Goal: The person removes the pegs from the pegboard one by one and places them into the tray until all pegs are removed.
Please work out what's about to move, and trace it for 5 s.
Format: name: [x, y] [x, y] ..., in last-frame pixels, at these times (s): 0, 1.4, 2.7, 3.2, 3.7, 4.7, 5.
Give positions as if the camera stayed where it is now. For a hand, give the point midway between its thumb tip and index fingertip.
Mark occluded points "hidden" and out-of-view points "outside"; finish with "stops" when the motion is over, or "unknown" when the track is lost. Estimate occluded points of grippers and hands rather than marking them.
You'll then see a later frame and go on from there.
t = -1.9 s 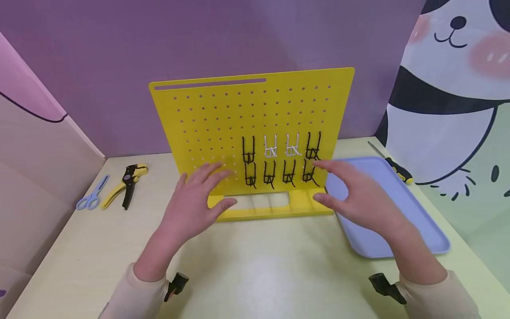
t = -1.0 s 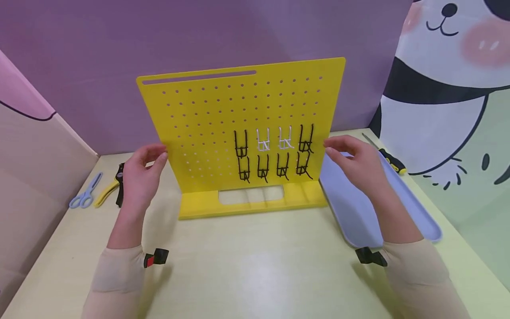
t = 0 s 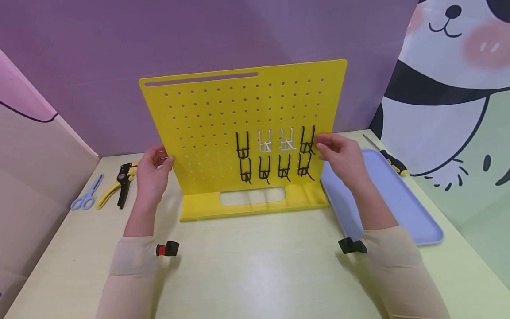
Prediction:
black wire peg hook: [307, 143] [308, 144] [319, 152] [333, 167] [336, 181] [333, 190] [333, 190]
right hand: [323, 142] [319, 140] [332, 147] [344, 162] [347, 174] [343, 184] [343, 184]

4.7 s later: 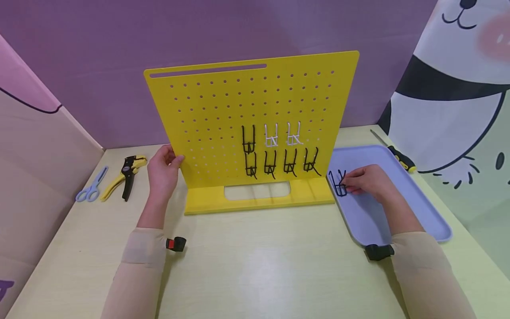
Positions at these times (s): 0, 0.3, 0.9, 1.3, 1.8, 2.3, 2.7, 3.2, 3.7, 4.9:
white wire peg hook: [293, 136] [293, 136] [293, 136] [293, 136] [293, 136] [293, 136] [294, 136] [294, 138] [295, 137] [304, 139]
right hand: [349, 180] [349, 181] [361, 162] [355, 135] [330, 133] [313, 134] [307, 134] [306, 135] [306, 135] [316, 136]

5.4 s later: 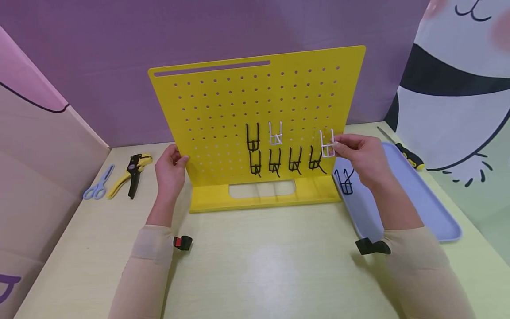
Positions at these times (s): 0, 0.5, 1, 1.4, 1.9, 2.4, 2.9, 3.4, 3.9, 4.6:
white wire peg hook: [328, 146] [344, 154] [366, 159] [366, 171] [362, 180] [360, 184] stops
right hand: [338, 143] [356, 149] [374, 155] [374, 166] [371, 176] [369, 180] [375, 177] [379, 139] [342, 130] [300, 135]

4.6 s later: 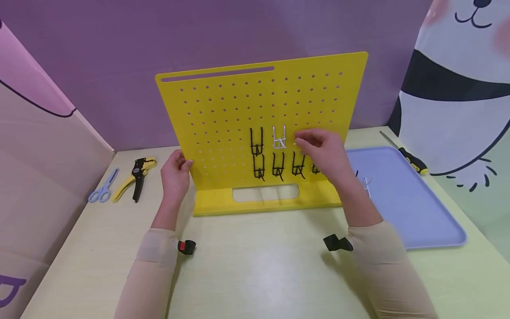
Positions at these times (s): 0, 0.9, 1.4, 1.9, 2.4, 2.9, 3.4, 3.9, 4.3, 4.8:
white wire peg hook: [280, 140] [279, 141] [280, 141] [281, 142] [280, 139] [293, 139] [324, 146] [353, 156] [373, 163] [385, 176]
right hand: [303, 139] [293, 139] [291, 139] [293, 139] [293, 137] [306, 137] [337, 143] [363, 151] [382, 160] [392, 173]

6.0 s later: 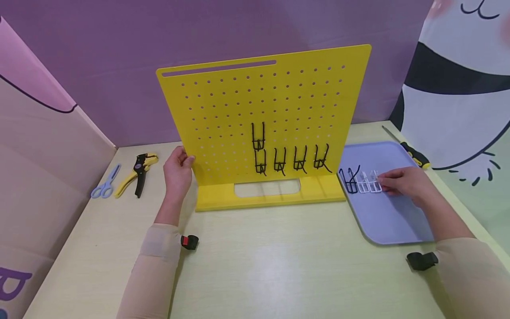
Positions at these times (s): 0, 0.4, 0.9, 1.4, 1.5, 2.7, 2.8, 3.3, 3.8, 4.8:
right hand: [384, 179] [388, 177] [388, 129] [317, 133] [307, 134] [276, 145] [275, 145] [271, 144] [270, 144] [280, 144]

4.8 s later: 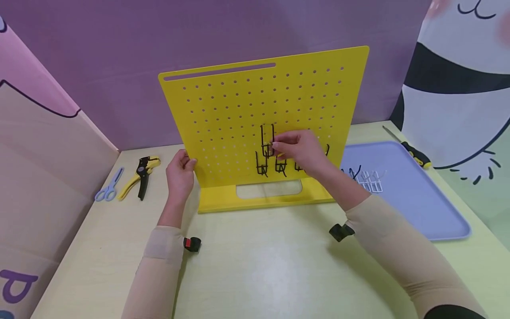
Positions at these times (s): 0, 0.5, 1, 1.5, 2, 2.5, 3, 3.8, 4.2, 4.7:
black wire peg hook: [268, 144] [295, 142] [331, 146] [368, 149] [395, 156] [393, 175] [388, 182] [389, 177] stops
right hand: [281, 145] [307, 143] [341, 145] [376, 149] [401, 157] [400, 172] [397, 178] [411, 160] [387, 138] [343, 153]

